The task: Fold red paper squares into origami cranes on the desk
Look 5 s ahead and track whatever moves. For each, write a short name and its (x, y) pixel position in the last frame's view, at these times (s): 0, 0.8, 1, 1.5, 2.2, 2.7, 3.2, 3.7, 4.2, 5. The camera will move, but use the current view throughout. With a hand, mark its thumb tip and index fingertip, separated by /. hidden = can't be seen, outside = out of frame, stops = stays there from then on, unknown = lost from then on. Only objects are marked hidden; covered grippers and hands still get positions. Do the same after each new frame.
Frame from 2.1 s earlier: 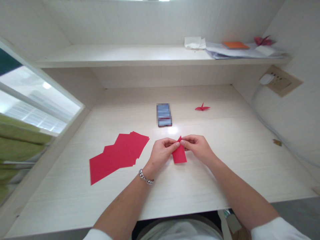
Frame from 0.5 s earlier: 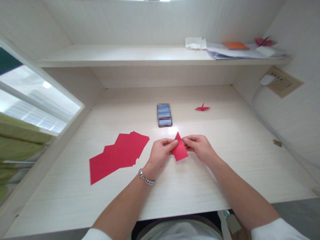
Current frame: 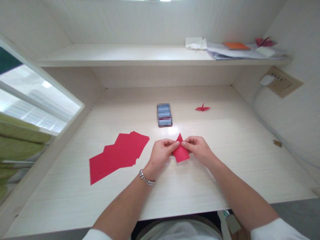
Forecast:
folded red origami paper: (181, 151) (182, 153) (181, 154) (179, 152) (176, 152) (177, 145) (177, 150) (169, 145) (175, 155) (181, 154)
left hand: (180, 143)/(180, 145) (184, 147)/(183, 148) (183, 146)/(182, 148) (181, 144)/(181, 146) (180, 145)/(181, 148) (176, 140)/(176, 140) (177, 145)/(178, 148) (170, 140)/(170, 142) (178, 149)/(180, 151) (175, 146)/(178, 140)
right hand: (181, 143)/(182, 146) (182, 140)/(183, 143) (183, 140)/(183, 142) (182, 140)/(182, 141) (181, 145)/(181, 146) (184, 138)/(184, 141) (184, 148)/(182, 150) (191, 146)/(189, 147) (183, 148)/(182, 151) (191, 144)/(192, 148)

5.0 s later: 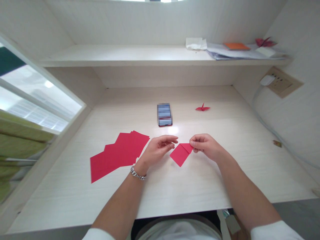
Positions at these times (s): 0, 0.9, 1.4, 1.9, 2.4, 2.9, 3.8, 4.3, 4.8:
folded red origami paper: (181, 153) (178, 147) (175, 151) (177, 152) (176, 153) (175, 153) (174, 152) (173, 151) (175, 149)
left hand: (174, 145)/(178, 140) (177, 147)/(178, 147) (174, 146)/(175, 143) (177, 147)/(178, 144) (177, 145)/(177, 141) stops
right hand: (190, 144)/(191, 147) (183, 139)/(181, 142) (180, 147)/(177, 143) (179, 149)/(178, 147) (179, 147)/(178, 147) (178, 147)/(178, 147) (178, 150)/(178, 146) (178, 150)/(178, 146) (179, 147)/(180, 145)

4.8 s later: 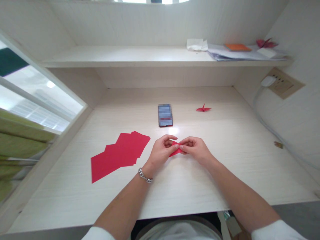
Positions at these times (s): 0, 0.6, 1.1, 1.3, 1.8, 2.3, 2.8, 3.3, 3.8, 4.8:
left hand: (180, 146)/(177, 140) (180, 146)/(178, 143) (180, 144)/(180, 145) (180, 144)/(179, 144) (180, 144)/(179, 144) (178, 143)/(177, 144) (179, 144)/(179, 145) (181, 146)/(179, 147) stops
right hand: (179, 147)/(180, 145) (181, 147)/(180, 145) (181, 146)/(182, 140) (182, 144)/(184, 139) (182, 144)/(186, 140) (187, 137)/(186, 136) (182, 143)/(182, 145) (180, 145)/(180, 147) stops

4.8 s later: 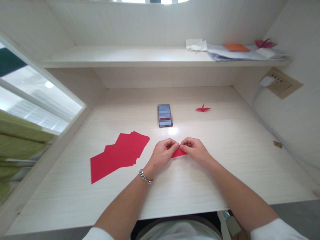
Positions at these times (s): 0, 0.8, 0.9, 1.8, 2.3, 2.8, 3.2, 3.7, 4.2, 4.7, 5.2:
folded red origami paper: (178, 152) (179, 151) (180, 153) (173, 144) (179, 153) (181, 153) (178, 143) (179, 142) (179, 142) (183, 141) (182, 146)
left hand: (179, 144)/(179, 148) (178, 145)/(179, 148) (179, 146)/(179, 149) (172, 138)/(172, 140) (175, 150)/(178, 151) (174, 151)/(180, 148) (175, 141)/(173, 140) (183, 151)/(178, 144) (181, 150)/(177, 144) (177, 140)/(177, 137) (178, 141)/(180, 141)
right hand: (181, 147)/(181, 148) (181, 148)/(180, 149) (182, 148)/(181, 150) (182, 142)/(182, 143) (183, 145)/(184, 147) (185, 144)/(186, 147) (181, 146)/(179, 144) stops

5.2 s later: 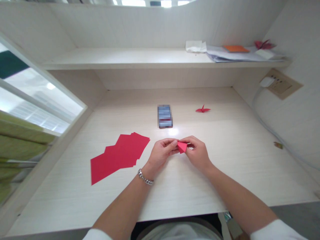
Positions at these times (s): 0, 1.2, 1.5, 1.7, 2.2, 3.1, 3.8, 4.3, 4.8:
folded red origami paper: (182, 147) (182, 148) (179, 145) (178, 143) (177, 141) (180, 145) stops
left hand: (178, 142)/(180, 142) (179, 142)/(180, 143) (175, 139)/(178, 141) (174, 138)/(174, 139) (174, 138)/(175, 139) (179, 144)/(179, 144) (182, 145)/(178, 151) (182, 145)/(180, 149) (183, 145)/(181, 148)
right hand: (183, 146)/(179, 143) (182, 147)/(180, 143) (182, 141)/(182, 139) (184, 138)/(180, 141) (181, 142)/(179, 138) (184, 142)/(181, 139) stops

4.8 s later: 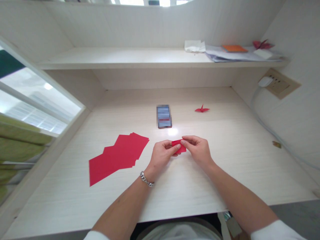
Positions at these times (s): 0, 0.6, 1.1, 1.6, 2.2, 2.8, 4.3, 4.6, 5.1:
folded red origami paper: (179, 147) (180, 147) (182, 145) (179, 143) (177, 140) (177, 140) (180, 141) (182, 145) (182, 146)

